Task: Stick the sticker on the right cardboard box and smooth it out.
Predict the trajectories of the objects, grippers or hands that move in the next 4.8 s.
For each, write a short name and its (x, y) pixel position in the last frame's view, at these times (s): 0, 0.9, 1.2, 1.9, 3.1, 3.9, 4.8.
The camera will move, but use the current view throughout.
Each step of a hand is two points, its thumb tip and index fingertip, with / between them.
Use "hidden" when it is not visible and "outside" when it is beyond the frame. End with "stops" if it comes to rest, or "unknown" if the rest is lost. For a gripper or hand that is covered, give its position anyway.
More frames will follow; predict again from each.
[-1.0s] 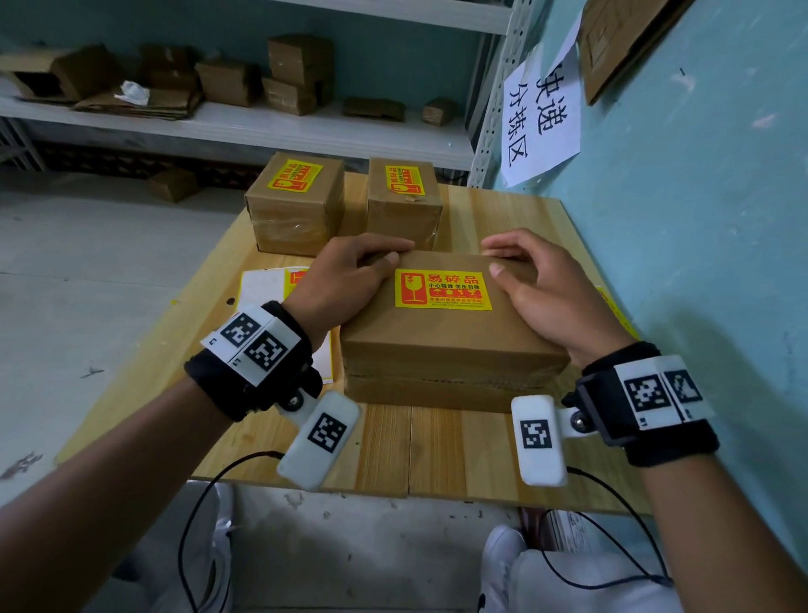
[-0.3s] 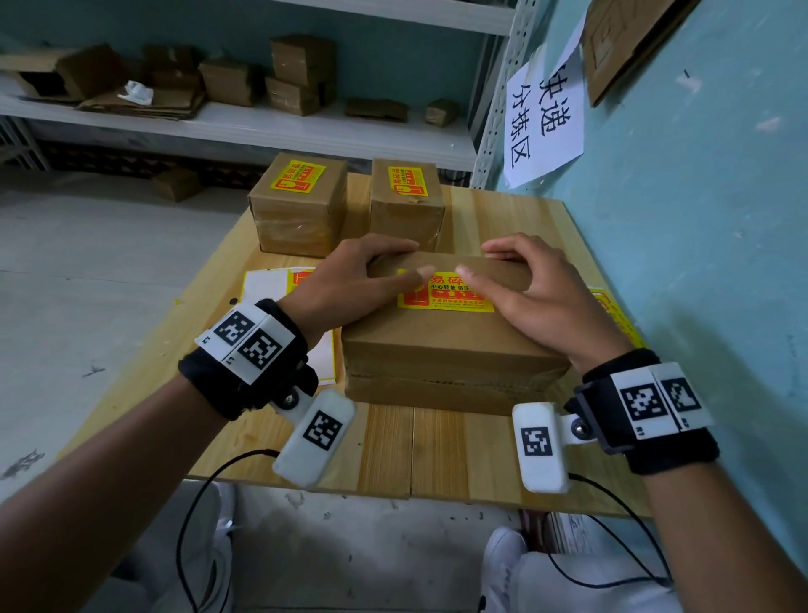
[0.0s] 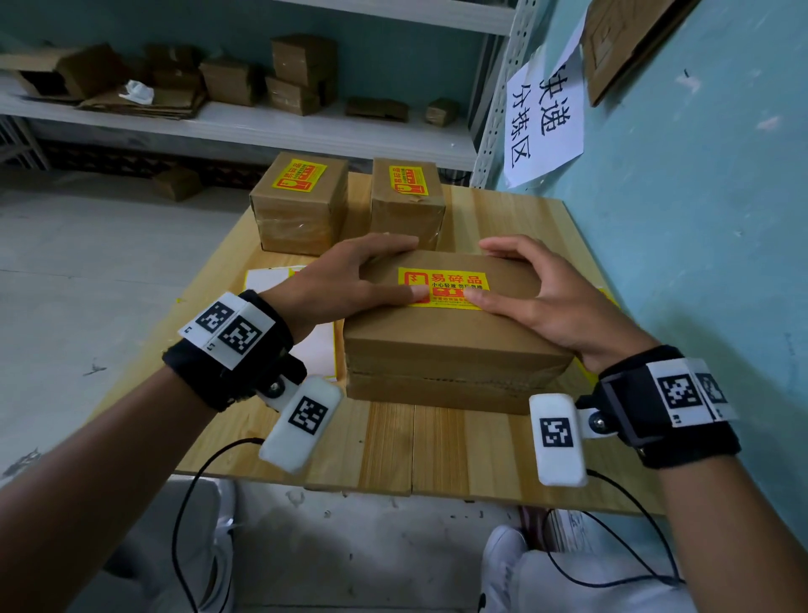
large cardboard box with yellow fragile sticker: (454, 327) (454, 326) (455, 326) (453, 326) (454, 327) (464, 315) (533, 172)
left hand: (428, 285)/(425, 237) (427, 271)/(424, 237) (420, 285)/(422, 236) (422, 275)/(421, 237) (412, 248)/(424, 238) (374, 251)/(374, 255) (499, 207)/(486, 168)
right hand: (464, 292)/(476, 246) (461, 282)/(473, 249) (483, 295)/(481, 248) (471, 284)/(479, 251) (481, 259)/(479, 251) (524, 262)/(529, 264) (574, 200)/(573, 187)

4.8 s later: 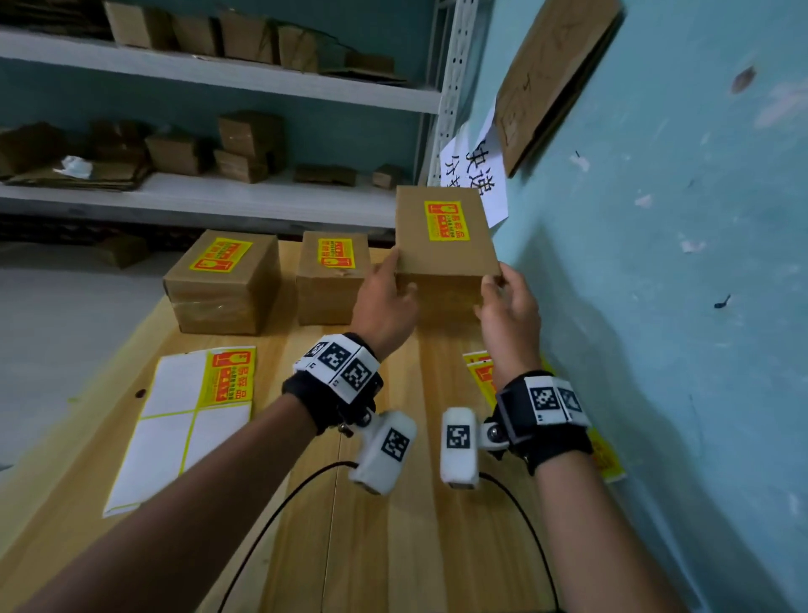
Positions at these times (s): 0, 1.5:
large cardboard box with yellow fragile sticker: (444, 248) (415, 276)
small taped cardboard box with yellow fragile sticker: (223, 281) (266, 276)
left hand: (414, 283)/(402, 245) (244, 264)/(235, 272)
right hand: (484, 273)/(486, 259) (444, 271)/(441, 282)

